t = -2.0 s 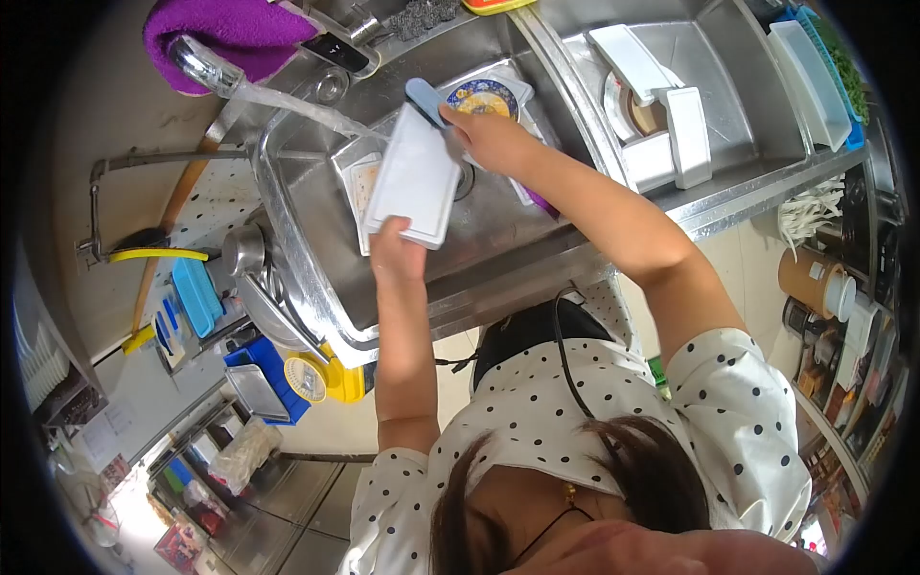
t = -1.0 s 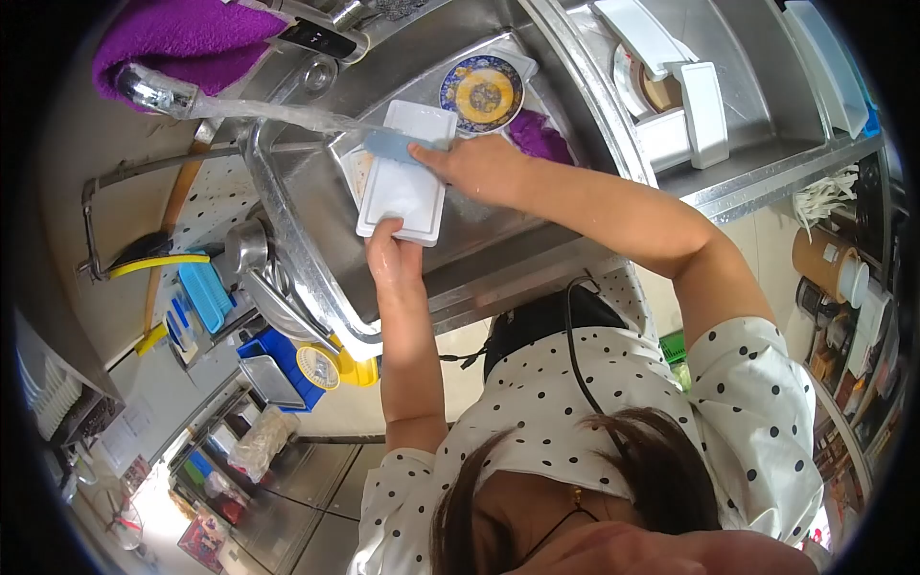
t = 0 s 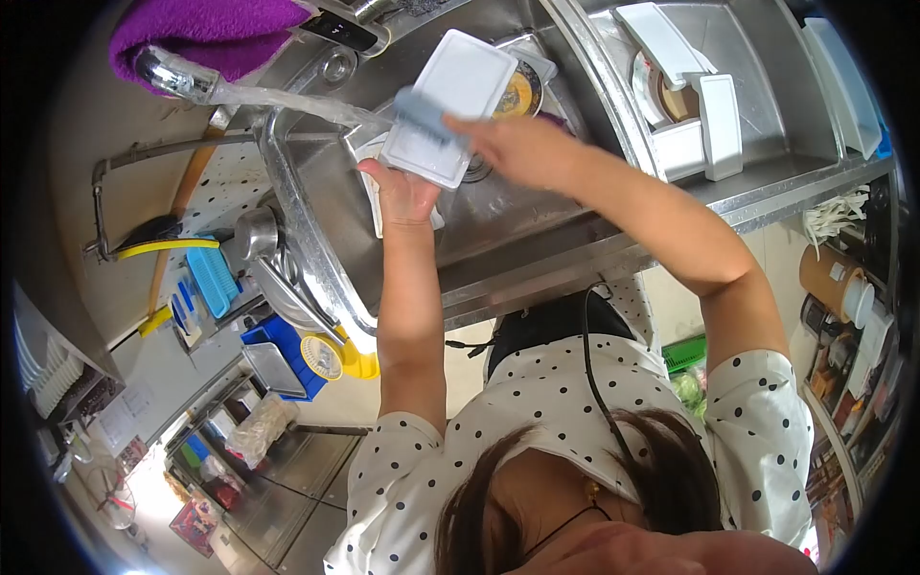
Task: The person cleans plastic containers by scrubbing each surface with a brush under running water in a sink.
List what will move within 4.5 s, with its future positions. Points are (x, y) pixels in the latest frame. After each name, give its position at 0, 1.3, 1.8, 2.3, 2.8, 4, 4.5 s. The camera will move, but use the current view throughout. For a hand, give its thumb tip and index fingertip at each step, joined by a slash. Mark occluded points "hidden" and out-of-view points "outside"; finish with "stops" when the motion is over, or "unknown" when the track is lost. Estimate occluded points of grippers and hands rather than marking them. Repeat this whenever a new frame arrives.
blue scrub brush: (460, 132) (481, 168) (475, 157) (483, 103) (452, 167) (496, 88) (502, 84)
white rectangular plastic container: (450, 109) (412, 117) (418, 123) (424, 142) (440, 125) (418, 130) (407, 146)
left hand: (356, 169)/(410, 110) (416, 144)/(403, 131) (399, 166)/(401, 144) (391, 188)/(400, 158) (434, 182)/(415, 141) (408, 173)/(399, 154) (388, 199)/(373, 171)
right hand: (476, 145)/(447, 118) (473, 170)/(466, 132) (474, 157)/(467, 122) (486, 114)/(475, 84) (471, 185)/(442, 155) (505, 96)/(484, 67) (490, 104)/(494, 65)

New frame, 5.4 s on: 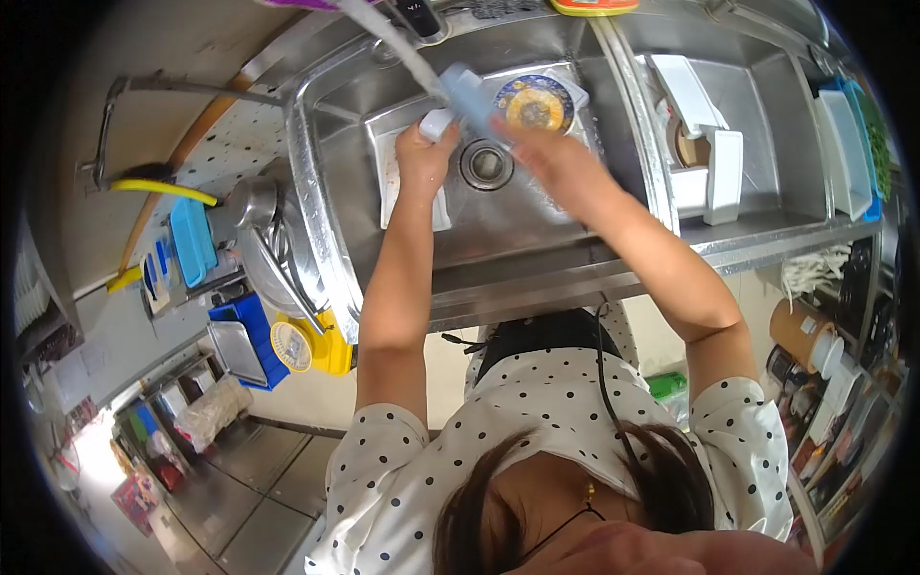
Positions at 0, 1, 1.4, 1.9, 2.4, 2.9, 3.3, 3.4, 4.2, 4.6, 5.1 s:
blue scrub brush: (503, 132) (503, 117) (494, 88) (542, 113) (558, 113) (481, 116) (456, 197) (465, 194) (493, 147) (520, 156) (546, 116)
white rectangular plastic container: (440, 124) (474, 160) (487, 96) (474, 115) (445, 139) (477, 138) (510, 155) (493, 135) (490, 100) (473, 88) (468, 118)
left hand: (451, 129)/(447, 120) (432, 170)/(420, 138) (469, 140)/(459, 124) (457, 153)/(450, 136) (402, 184)/(414, 155) (439, 150)/(477, 153) (440, 161)/(481, 147) (455, 165)/(467, 136) (391, 138)/(451, 101) (429, 118)/(452, 104) (459, 158)/(444, 122)
right hand: (514, 154)/(497, 119) (508, 154)/(501, 86) (496, 131)/(484, 85) (546, 145)/(531, 112) (545, 127)/(547, 84) (489, 161)/(480, 92) (495, 204)/(451, 191) (499, 209)/(462, 192) (506, 167)/(487, 141) (546, 173)/(521, 153) (550, 137)/(539, 117)

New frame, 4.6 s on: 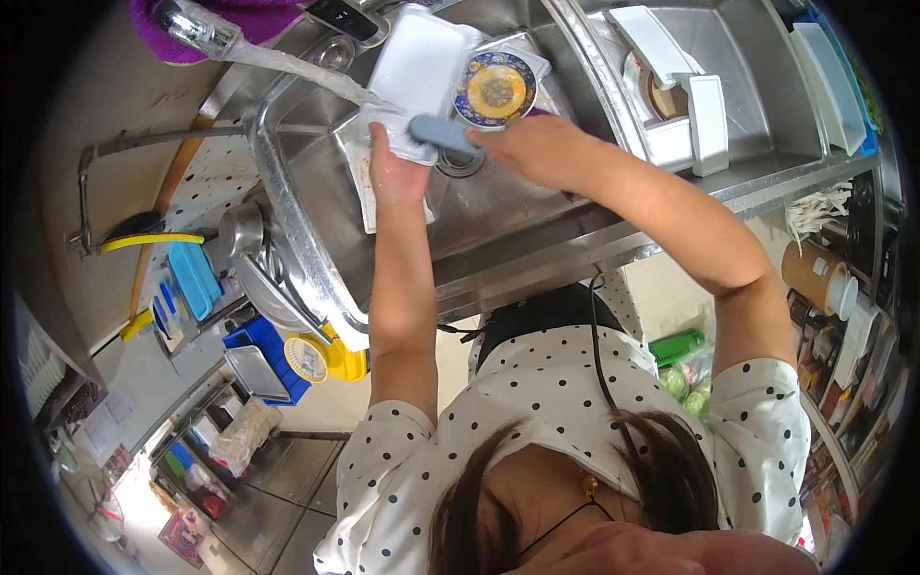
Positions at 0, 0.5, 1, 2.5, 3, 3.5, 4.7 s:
blue scrub brush: (474, 141) (499, 94) (497, 102) (565, 43) (678, 1) (730, 79) (470, 123)
white rectangular plastic container: (417, 82) (415, 113) (436, 133) (428, 101) (583, 13) (707, 93) (730, 114)
white rectangular plastic container: (506, 81) (506, 81) (506, 81) (506, 81) (506, 81) (488, 92) (356, 207)
left hand: (378, 122)/(401, 101) (413, 156)/(394, 122) (437, 194)/(417, 137) (386, 141)/(403, 123) (447, 120)/(436, 120) (468, 124)/(467, 119) (381, 157)/(409, 130)
right hand: (503, 153)/(476, 137) (507, 114)/(493, 96) (517, 119)/(491, 95) (530, 64)/(556, 9) (642, 0)/outside (733, 120)/(741, 75) (475, 140)/(452, 116)

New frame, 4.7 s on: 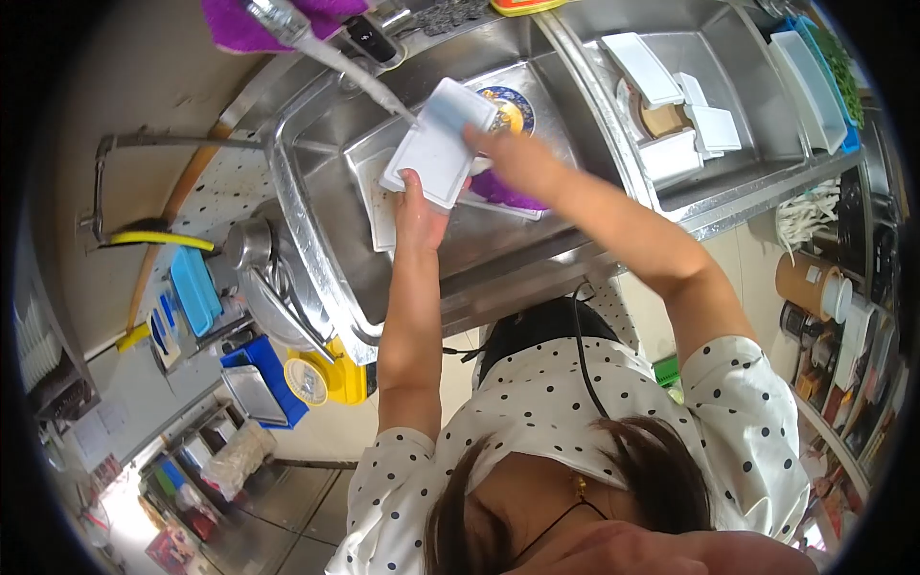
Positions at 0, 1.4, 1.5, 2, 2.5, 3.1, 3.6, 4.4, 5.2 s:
blue scrub brush: (482, 139) (480, 147) (483, 147) (508, 115) (504, 117) (508, 107) (463, 153) (529, 102) (499, 104)
white rectangular plastic container: (438, 142) (530, 103) (532, 106) (557, 108) (563, 110) (502, 118) (450, 100) (485, 107) (458, 147)
left hand: (402, 166)/(425, 145) (449, 176)/(444, 148) (449, 186)/(443, 151) (453, 190)/(448, 149) (459, 196)/(453, 156) (452, 178)/(443, 148) (442, 158)/(439, 149) (424, 185)/(417, 164) (431, 123)/(418, 116)
right hand: (486, 155)/(465, 133) (488, 166)/(474, 138) (498, 159)/(482, 138) (506, 128)/(496, 108) (498, 139)/(481, 121) (506, 131)/(492, 104) (482, 173)/(463, 144) (514, 111)/(523, 78) (480, 125)/(491, 80)

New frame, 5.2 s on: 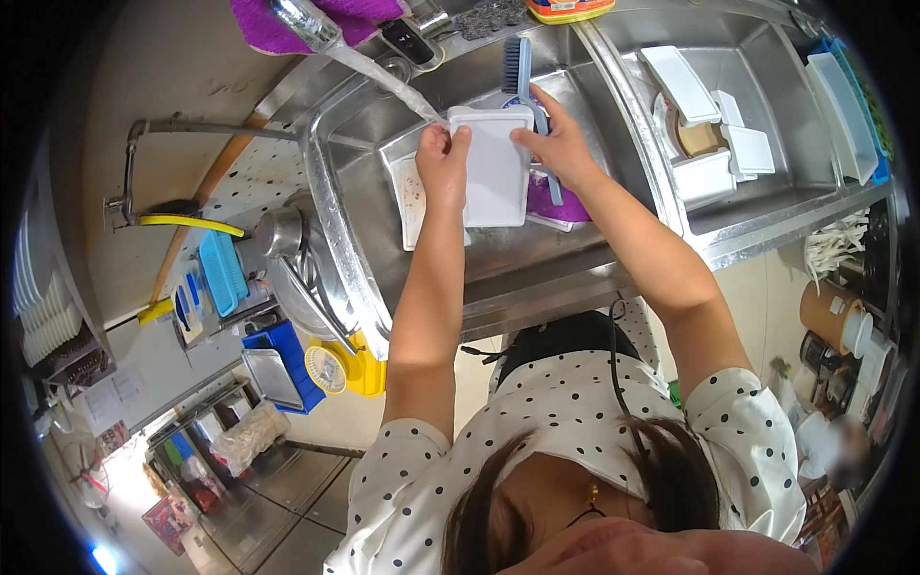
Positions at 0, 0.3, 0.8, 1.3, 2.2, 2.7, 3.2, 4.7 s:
blue scrub brush: (535, 115) (543, 106) (507, 167) (523, 146) (534, 132) (516, 104) (511, 90) (535, 136)
white rectangular plastic container: (489, 167) (504, 151) (476, 118) (478, 111) (471, 125) (485, 159) (473, 126) (490, 143)
left hand: (467, 130)/(453, 121) (505, 147)/(501, 134) (474, 138)/(470, 122) (477, 139)/(473, 123) (475, 135)/(466, 122) (444, 178)/(440, 149) (470, 155)/(463, 128) (465, 194)/(458, 150)
right hand: (515, 135)/(527, 90) (535, 122)/(540, 78) (534, 191)/(506, 164) (538, 175)/(517, 146) (550, 156)/(531, 123) (516, 135)/(506, 86) (516, 117)/(509, 73) (545, 148)/(533, 125)

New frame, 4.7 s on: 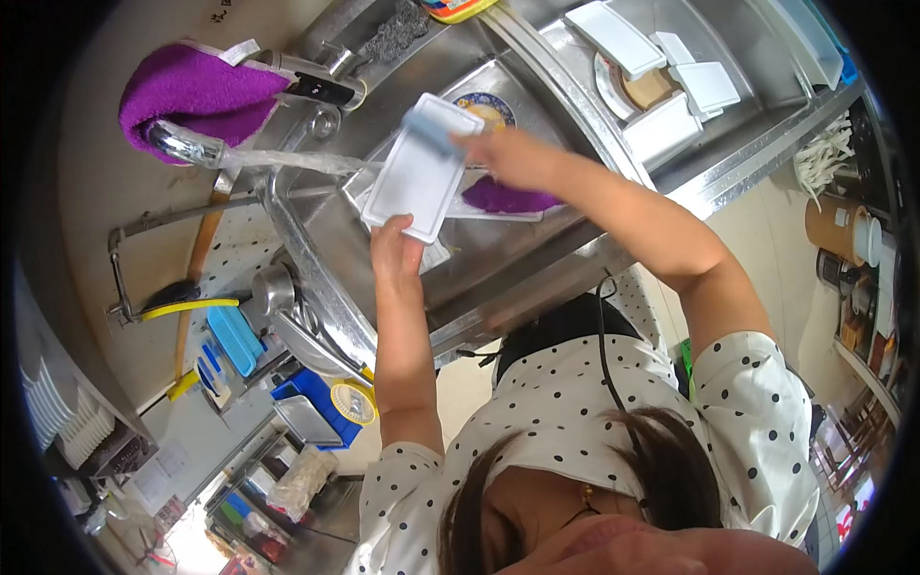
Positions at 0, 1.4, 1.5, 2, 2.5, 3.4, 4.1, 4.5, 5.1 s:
blue scrub brush: (463, 147) outside outside (418, 35) (444, 158) (447, 245) (466, 144) (437, 201) (429, 192)
white rectangular plastic container: (423, 167) (406, 6) (410, 8) (422, 153) (430, 218) (428, 208) (432, 186) (412, 194) (412, 178)
left hand: (411, 224)/(396, 181) (405, 68)/(394, 33) (408, 72)/(397, 35) (425, 212)/(411, 178) (437, 267)/(419, 234) (432, 265)/(414, 223) (432, 235)/(414, 192) (421, 238)/(405, 199) (415, 228)/(397, 188)
right hand: (475, 155)/(458, 135) outside outside (450, 38)/(405, 19) (455, 161)/(440, 147) (470, 249)/(433, 234) (470, 156)/(455, 140) (456, 205)/(430, 184) (453, 203)/(421, 179)

